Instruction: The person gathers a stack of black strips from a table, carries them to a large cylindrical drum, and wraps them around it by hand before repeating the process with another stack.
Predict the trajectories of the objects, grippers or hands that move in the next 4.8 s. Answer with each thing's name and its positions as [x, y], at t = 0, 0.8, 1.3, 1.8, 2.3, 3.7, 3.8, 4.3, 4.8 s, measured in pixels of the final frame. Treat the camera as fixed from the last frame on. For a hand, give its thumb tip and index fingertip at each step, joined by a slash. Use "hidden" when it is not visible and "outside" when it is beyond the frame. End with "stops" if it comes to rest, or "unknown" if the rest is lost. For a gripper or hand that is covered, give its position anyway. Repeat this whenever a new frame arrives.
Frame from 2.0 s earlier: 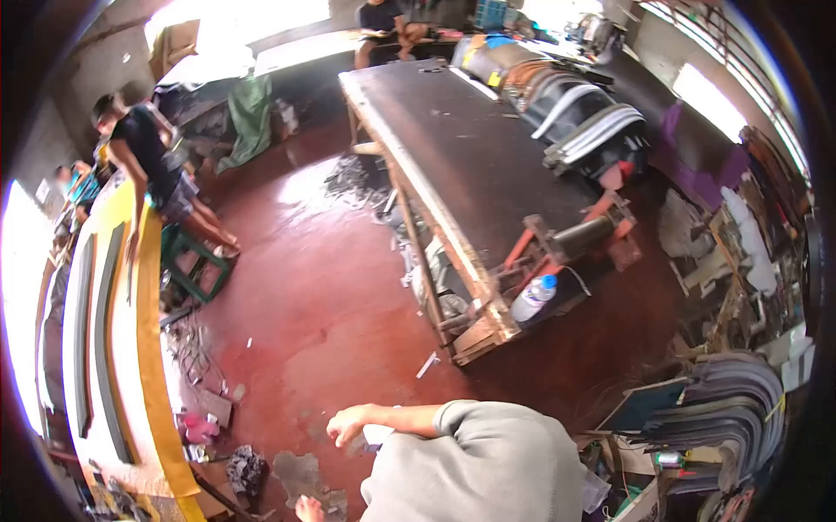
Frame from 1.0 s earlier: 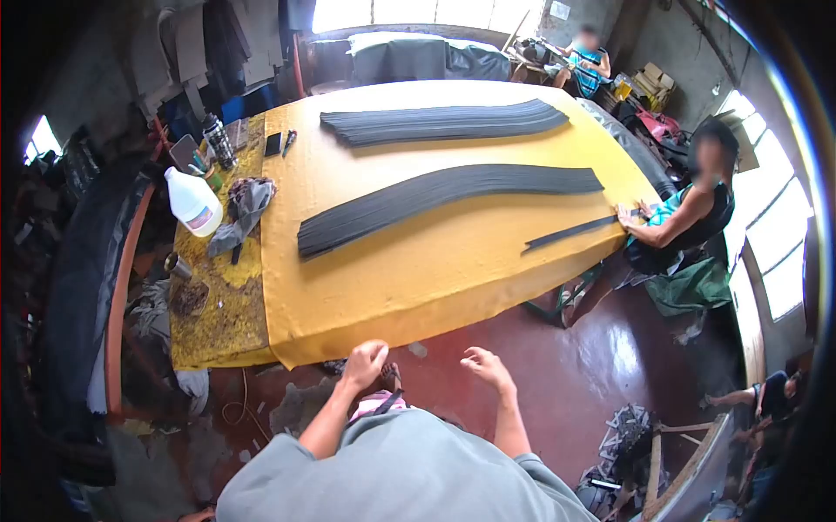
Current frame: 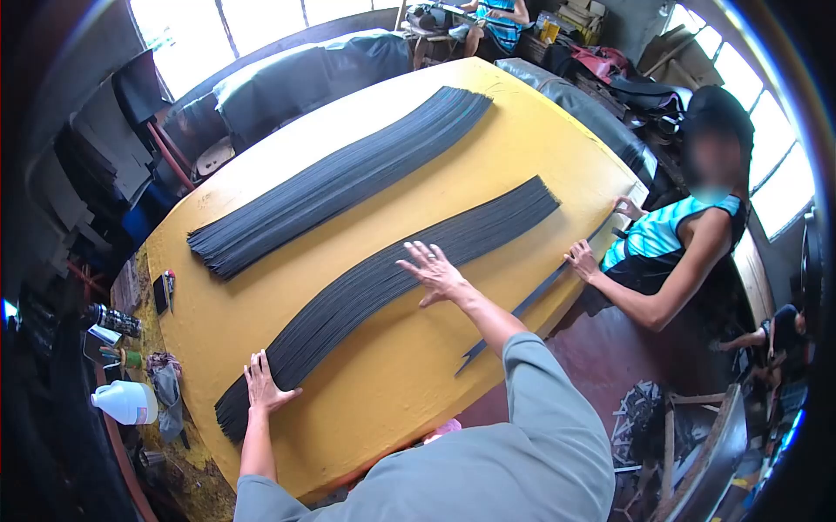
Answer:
stack of black strips: [379, 278] [363, 312] [327, 372] [322, 390] [398, 318] outside outside hidden hidden
left hand: [299, 393]/[259, 350] [297, 415]/[264, 371] [309, 440]/[270, 404] [308, 443]/[264, 409] [332, 424]/[291, 376] outside unknown
right hand: [425, 306]/[400, 259] [418, 310]/[373, 284] [402, 343]/[352, 317] [404, 361]/[356, 333] [383, 378]/[331, 355] outside unknown

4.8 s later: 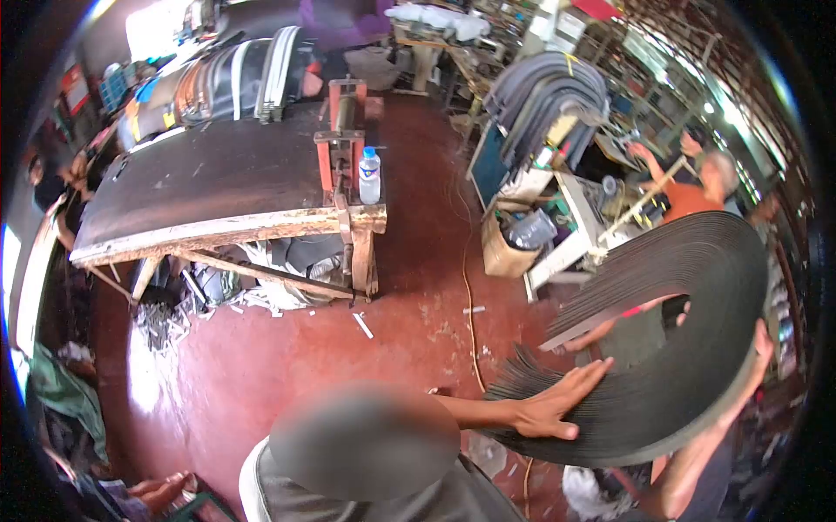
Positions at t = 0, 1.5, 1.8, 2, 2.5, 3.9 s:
stack of black strips: [712, 326] hidden [474, 16] [454, 10] outside outside

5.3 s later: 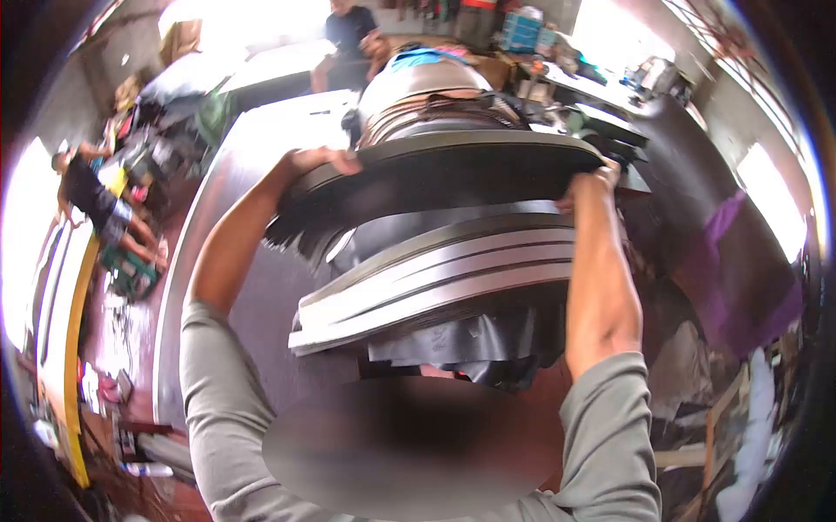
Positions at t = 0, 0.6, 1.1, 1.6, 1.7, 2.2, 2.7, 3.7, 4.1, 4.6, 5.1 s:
stack of black strips: [451, 170] [466, 198] [450, 185] [445, 203] [444, 204] [462, 206] [512, 187] [548, 198] [520, 185] [571, 209] [579, 222]
left hand: [351, 167]/[363, 173] [403, 188]/[411, 190] [365, 172]/[372, 170] [384, 177]/[391, 197] [377, 167]/[390, 195] [380, 160]/[382, 174] [445, 207]/[436, 178] [459, 201]/[450, 121] [465, 430]/[442, 429] [550, 435]/[533, 441] [636, 346]/[632, 350]
right hand: [614, 147]/[584, 149] [618, 175]/[596, 174] [605, 173]/[585, 167] [600, 173]/[581, 166] [604, 175]/[586, 168] [601, 173]/[582, 164] [582, 203]/[588, 200] [601, 220]/[595, 187] [590, 220]/[580, 200] [613, 226]/[591, 189] [625, 261]/[614, 257]

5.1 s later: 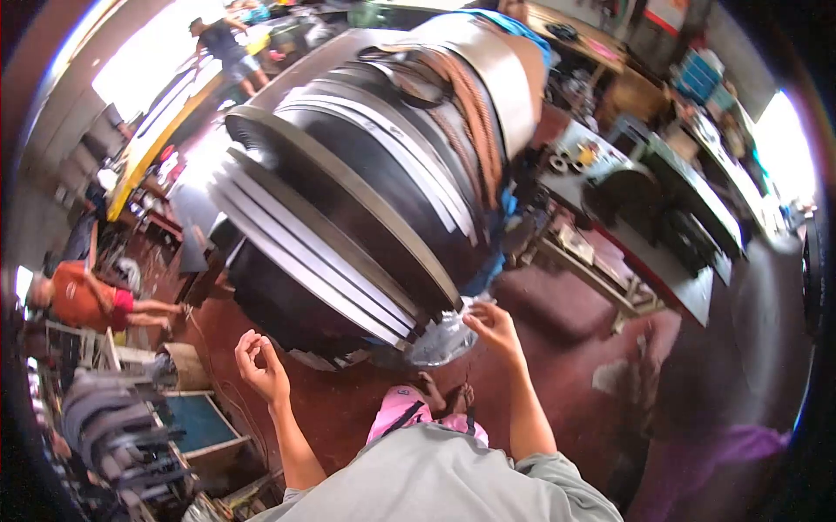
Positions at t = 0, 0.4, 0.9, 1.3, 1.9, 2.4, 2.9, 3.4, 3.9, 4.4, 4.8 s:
stack of black strips: [359, 202] [359, 202] [359, 202] [307, 155] [316, 155] [314, 127] [282, 99] [284, 132] [284, 144] [295, 151] [335, 185]
left hand: [262, 339]/[254, 333] [259, 323]/[252, 319] [195, 253]/[191, 243] [195, 156]/[201, 130] [287, 155]/[303, 128] [272, 146]/[293, 109] [238, 128]/[249, 106] [231, 140]/[241, 124] [233, 147]/[244, 128] [234, 146]/[239, 134] [233, 146]/[239, 137]
right hand: [464, 318]/[469, 305] [432, 263]/[433, 243] [323, 183]/[341, 122] [328, 189]/[340, 147] [327, 180]/[340, 149] [310, 156]/[322, 123] [258, 133]/[267, 96] [276, 164]/[292, 132] [273, 173]/[285, 138] [293, 188]/[306, 155] [324, 225]/[338, 188]

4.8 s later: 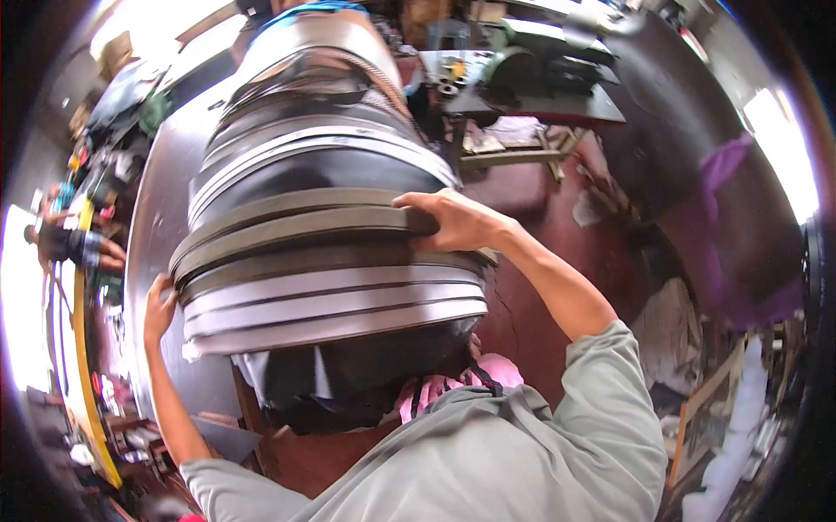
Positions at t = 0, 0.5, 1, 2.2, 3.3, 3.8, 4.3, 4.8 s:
stack of black strips: [333, 228] [375, 211] [401, 206] [424, 211] [460, 221] [454, 213] [443, 229] [397, 238]
left hand: [174, 295]/[171, 280] [313, 242]/[301, 199] [392, 230]/[388, 187] [383, 224]/[378, 196] [490, 239]/[480, 200] [477, 252]/[471, 229] [478, 251]/[472, 225] [471, 249]/[464, 232]
right hand: [415, 246]/[392, 205] [422, 232]/[397, 195] [432, 224]/[396, 199] [473, 236]/[426, 218] [503, 253]/[472, 227] [484, 193]/[467, 200] [460, 210]/[440, 239] [459, 219]/[437, 232]

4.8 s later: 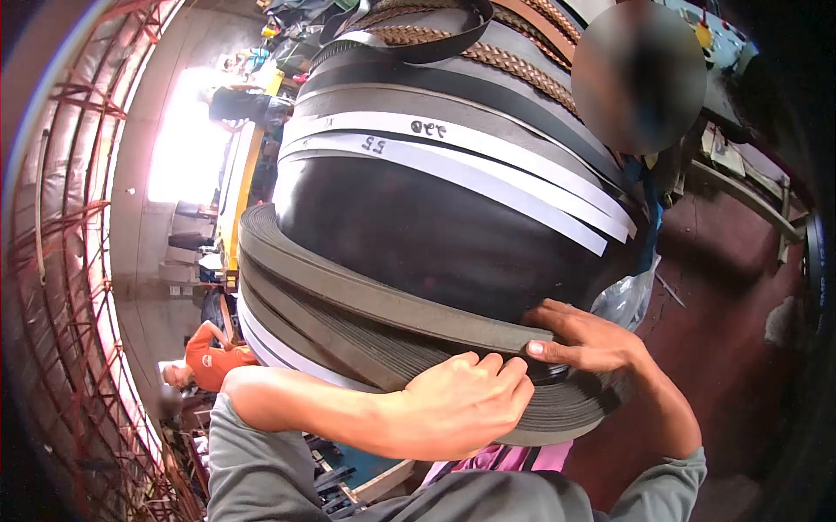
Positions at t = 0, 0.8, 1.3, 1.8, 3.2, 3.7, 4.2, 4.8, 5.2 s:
stack of black strips: [405, 333] [451, 346] [444, 346] [458, 341] [396, 313] [421, 324] [466, 319] [435, 323] [450, 324]
left hand: [480, 414]/[498, 386] [486, 419]/[512, 389] [482, 414]/[502, 389] [491, 418]/[510, 389] [496, 415]/[494, 396] [488, 410]/[496, 388] [472, 412]/[512, 357] [510, 399]/[486, 358] [512, 409]/[488, 353]
right hand: [526, 352]/[526, 317] [525, 370]/[523, 324] [515, 372]/[522, 331] [540, 348]/[539, 307] [538, 347]/[527, 303] [521, 353]/[510, 293] [526, 332]/[512, 280] [537, 328]/[538, 276] [521, 406]/[544, 343]

